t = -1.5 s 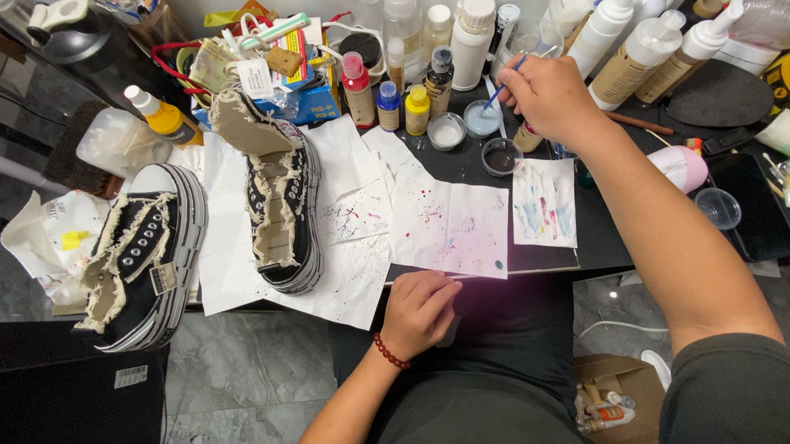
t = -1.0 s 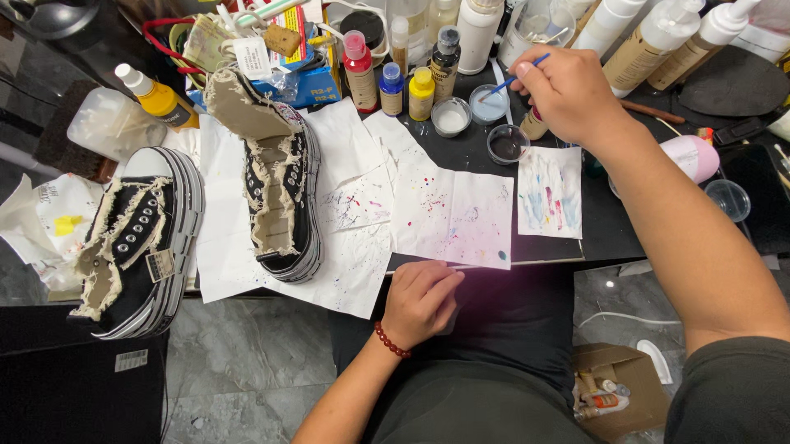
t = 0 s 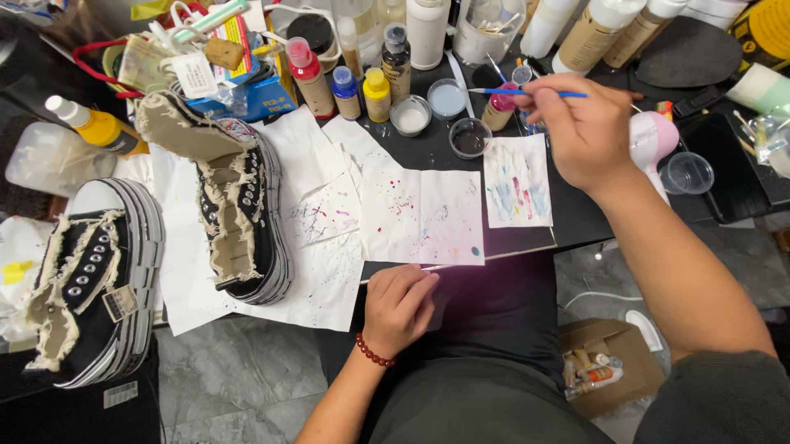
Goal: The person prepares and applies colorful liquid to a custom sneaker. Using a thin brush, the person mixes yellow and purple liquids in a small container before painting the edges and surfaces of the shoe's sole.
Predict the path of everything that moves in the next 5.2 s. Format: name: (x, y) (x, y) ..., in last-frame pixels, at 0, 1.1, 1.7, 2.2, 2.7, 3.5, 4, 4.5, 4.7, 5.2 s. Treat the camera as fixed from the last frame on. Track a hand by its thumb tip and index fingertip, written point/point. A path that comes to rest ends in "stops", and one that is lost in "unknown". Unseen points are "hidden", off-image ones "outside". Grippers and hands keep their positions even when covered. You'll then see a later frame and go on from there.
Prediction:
thin blue paintbrush: (527, 92) (553, 187) (576, 199) (541, 200) (525, 201) (538, 204) (529, 205) (538, 187) (547, 201) (550, 266)
left hand: (426, 288)/(433, 274) (515, 266)/(501, 219) (519, 271)/(500, 221) (533, 283)/(508, 220) (528, 287)/(508, 222) (533, 290)/(509, 225) (531, 288)/(508, 223) (537, 297)/(516, 225) (539, 297)/(520, 225) (531, 288)/(521, 245)
right hand: (544, 89)/(531, 90) (555, 183)/(554, 186) (584, 191)/(579, 194) (542, 193)/(544, 195) (526, 202)/(524, 202) (540, 193)/(543, 205) (530, 207)/(530, 209) (542, 184)/(538, 185) (554, 192)/(552, 196) (566, 282)/(563, 265)

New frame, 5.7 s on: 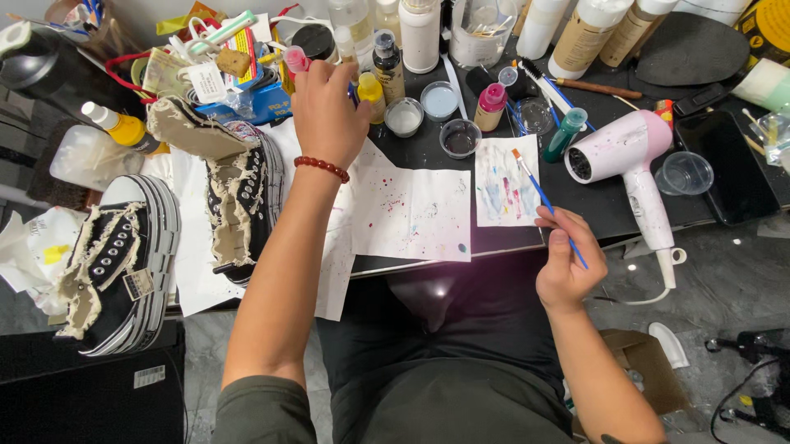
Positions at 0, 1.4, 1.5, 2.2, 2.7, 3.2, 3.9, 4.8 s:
thin blue paintbrush: (548, 206) (482, 234) (486, 227) (477, 228) (432, 216) (481, 109) (504, 171) (537, 169)
yellow paint bottle: (370, 97) (457, 253) (461, 255) (456, 262) (398, 260) (375, 277) (393, 213) (398, 202)
small clear cup of dark purple paint: (459, 138) (459, 138) (459, 138) (459, 138) (459, 138) (452, 147) (433, 220) (433, 220)
left hand: (365, 104)/(356, 70) (439, 247)/(443, 224) (439, 247)/(444, 228) (386, 250)/(405, 253) (407, 277)/(406, 235) (394, 286)/(373, 255) (378, 213)/(387, 189) (408, 202)/(414, 200)
right hand: (559, 228)/(556, 211) (450, 272)/(464, 232) (451, 274)/(467, 237) (447, 286)/(463, 242) (405, 277)/(412, 233) (444, 172)/(464, 118) (457, 241)/(480, 180) (498, 218)/(523, 180)

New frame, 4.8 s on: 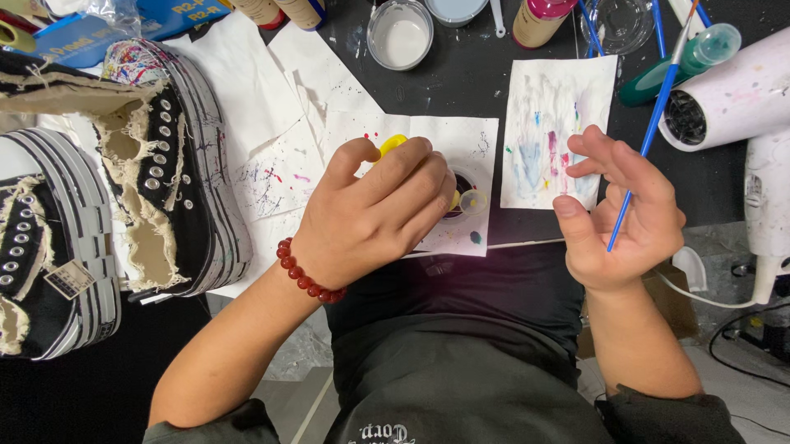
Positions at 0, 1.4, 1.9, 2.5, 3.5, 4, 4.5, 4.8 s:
thin blue paintbrush: (653, 123) (659, 129) (663, 129) (664, 126) (669, 168) (645, 109) (624, 140) (625, 140)
yellow paint bottle: (407, 163) (405, 163) (407, 166) (415, 172) (405, 168) (376, 165) (344, 113) (303, 45)
left hand: (422, 176)/(432, 176) (423, 174)/(432, 177) (424, 181)/(434, 179) (425, 189)/(441, 178) (426, 191)/(401, 142) (410, 188)/(366, 127) (378, 133)/(300, 53) (338, 36)/outside
right hand: (560, 193)/(620, 141) (570, 193)/(629, 144) (574, 193)/(636, 140) (573, 191)/(629, 144) (697, 216)/(703, 153) (742, 81)/(662, 109) (698, 114)/(637, 136) (694, 118)/(634, 136)

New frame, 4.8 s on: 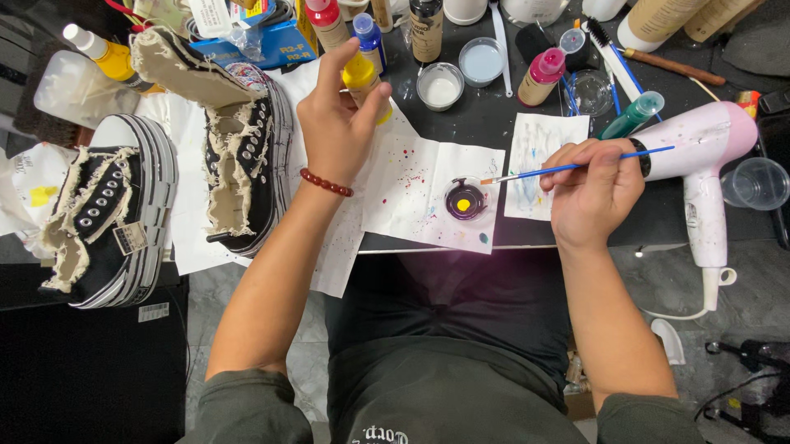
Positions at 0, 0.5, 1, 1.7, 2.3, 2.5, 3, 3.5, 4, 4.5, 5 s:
thin blue paintbrush: (575, 165) (516, 178) (506, 180) (513, 164) (510, 164) (511, 165) (512, 167) (465, 246) (341, 319) (328, 302) (331, 289)
yellow paint bottle: (365, 86) (392, 67) stops
left hand: (388, 85)/(356, 40) (412, 80)/(381, 50) (412, 79)/(383, 54) (395, 122)/(367, 96) (450, 239)/(426, 184) (465, 235)/(437, 171) (459, 226)/(431, 165) (410, 297)/(395, 271) (333, 303)/(333, 298) (330, 303)/(308, 282) (346, 326)/(324, 325)
right hand: (614, 147)/(582, 165) (514, 163)/(510, 176) (494, 167)/(496, 178) (497, 147)/(506, 161) (497, 145)/(505, 162) (497, 146)/(504, 165) (503, 146)/(505, 166) (485, 268)/(480, 239) (352, 354)/(341, 318) (330, 305)/(325, 302) (333, 296)/(330, 290)

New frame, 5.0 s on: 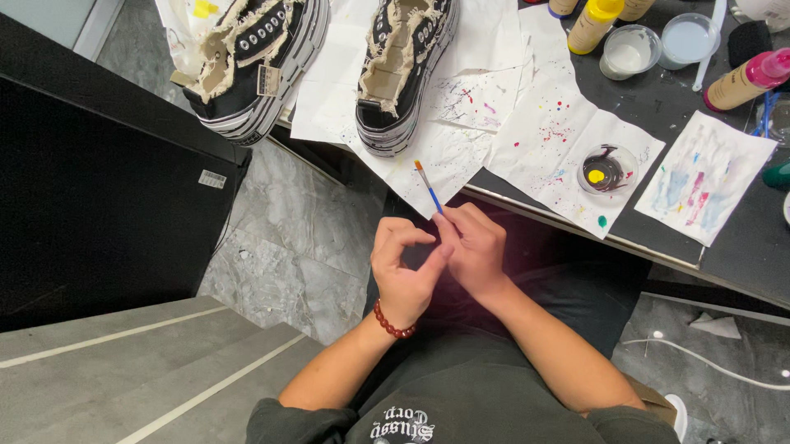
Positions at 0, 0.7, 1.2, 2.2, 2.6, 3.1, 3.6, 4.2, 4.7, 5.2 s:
thin blue paintbrush: (439, 207) (432, 220) (431, 211) (429, 209) (451, 211) (438, 197) (475, 205) (498, 195) (501, 205) (453, 189)
left hand: (447, 244)/(428, 234) (422, 214)/(411, 191) (426, 239)/(412, 228) (403, 228)/(397, 208) (431, 214)/(423, 179) (462, 228)/(457, 209) (442, 222)/(437, 193) (461, 260)/(461, 219) (466, 249)/(463, 203) (448, 180)/(444, 150)
right hand: (437, 215)/(439, 208) (429, 226)/(427, 218) (431, 214)/(428, 205) (434, 214)/(431, 202) (451, 214)/(451, 205) (442, 216)/(438, 212) (470, 218)/(469, 215) (491, 215)/(492, 213) (494, 216)/(493, 211) (455, 197)/(444, 199)

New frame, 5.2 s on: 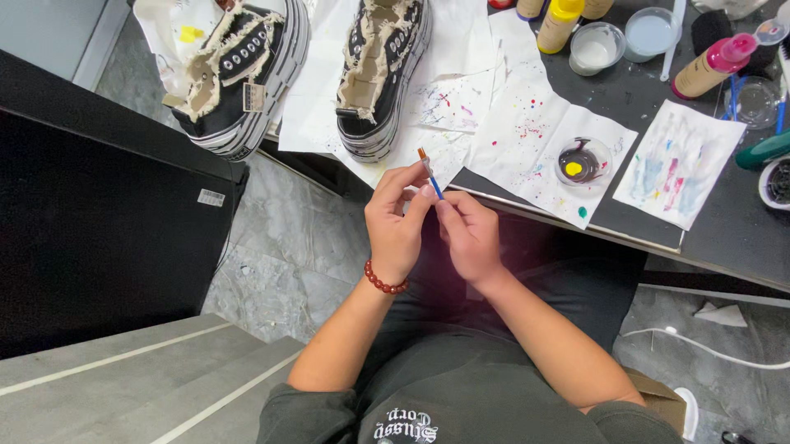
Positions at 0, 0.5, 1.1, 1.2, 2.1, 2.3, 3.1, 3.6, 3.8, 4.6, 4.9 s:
thin blue paintbrush: (439, 195) (426, 185) (694, 188) (693, 187) (640, 164) (638, 167) (550, 184) (432, 181) (429, 183) (440, 198) (433, 215)
left hand: (431, 188)/(425, 158) (443, 214)/(436, 192) (500, 234)/(493, 228) (513, 233)/(502, 229) (553, 196)/(548, 173) (550, 195)/(547, 173) (520, 209)/(507, 165) (448, 183)/(428, 143) (449, 181)/(429, 142) (455, 204)/(433, 164) (440, 220)/(423, 184)
right hand: (442, 202)/(431, 205) (432, 193)/(428, 191) (712, 204)/(708, 178) (721, 202)/(711, 184) (658, 174)/(690, 181) (655, 181)/(687, 184) (548, 197)/(547, 183) (428, 194)/(435, 192) (425, 197)/(432, 195) (439, 211)/(441, 210) (434, 225)/(436, 219)

